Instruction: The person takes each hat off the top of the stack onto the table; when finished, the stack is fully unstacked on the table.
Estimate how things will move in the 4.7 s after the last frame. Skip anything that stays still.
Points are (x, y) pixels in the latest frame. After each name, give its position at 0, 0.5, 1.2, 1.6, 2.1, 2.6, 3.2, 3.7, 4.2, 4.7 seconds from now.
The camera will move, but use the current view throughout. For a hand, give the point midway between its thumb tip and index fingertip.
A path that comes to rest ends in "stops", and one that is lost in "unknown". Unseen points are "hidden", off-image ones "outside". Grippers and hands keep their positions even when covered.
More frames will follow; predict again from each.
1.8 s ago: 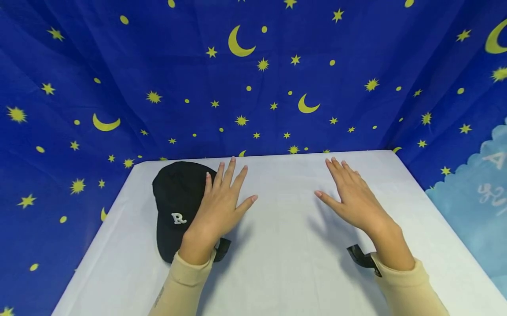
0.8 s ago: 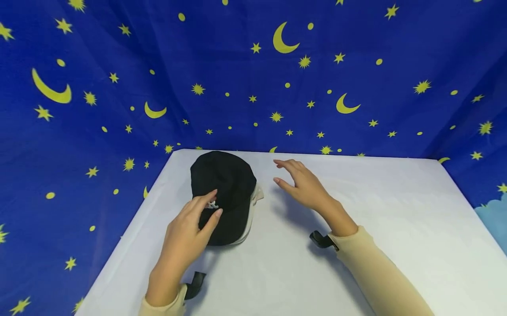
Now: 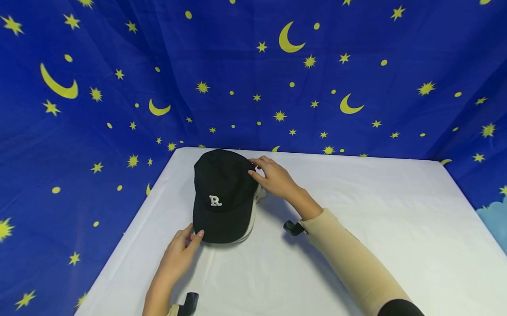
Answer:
black cap with letter R: (225, 195) (225, 195) (225, 189) (230, 175) (242, 162) (301, 179) (356, 193) (397, 204) (427, 216) (436, 226)
left hand: (194, 227) (193, 229) (192, 221) (193, 211) (205, 201) (255, 225) (311, 235) (356, 241) (388, 246) (402, 256)
right hand: (247, 166) (247, 168) (249, 156) (257, 144) (276, 126) (328, 134) (387, 156) (432, 171) (466, 190) (474, 203)

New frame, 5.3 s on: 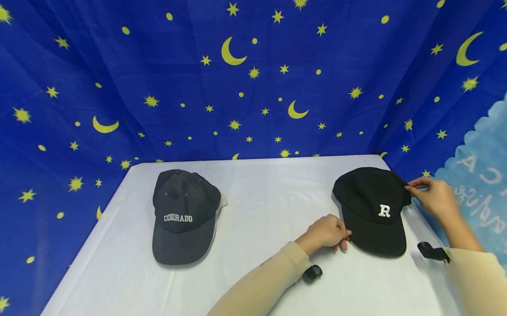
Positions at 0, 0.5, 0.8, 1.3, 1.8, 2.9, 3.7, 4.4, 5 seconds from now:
left hand: (347, 238) (348, 236) (348, 236) (348, 238) (346, 228) (223, 213) (163, 236) (152, 247) (151, 245)
right hand: (407, 187) (409, 190) (408, 191) (407, 184) (389, 171) (264, 172) (220, 181) (213, 192) (210, 189)

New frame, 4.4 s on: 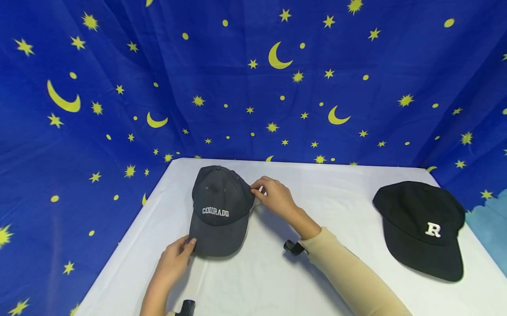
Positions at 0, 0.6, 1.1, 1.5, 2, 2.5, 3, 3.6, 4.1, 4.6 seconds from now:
dark gray Colorado cap: (222, 209) (219, 206) (231, 195) (286, 193) (335, 209) (350, 215) (355, 217) stops
left hand: (190, 238) (190, 235) (209, 232) (262, 235) (309, 240) (324, 244) (326, 242) (234, 218) (194, 237) (191, 240)
right hand: (249, 191) (247, 188) (265, 171) (319, 170) (368, 191) (383, 200) (388, 195) (308, 173) (250, 184) (240, 189)

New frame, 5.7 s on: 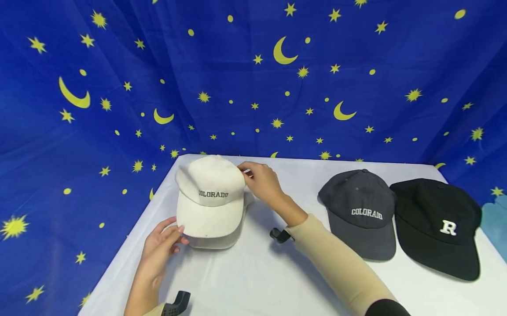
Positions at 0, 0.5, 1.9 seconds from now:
off-white Colorado cap: (211, 195) (263, 190) (288, 212)
left hand: (180, 223) (231, 217) (241, 223)
right hand: (237, 171) (291, 166) (279, 171)

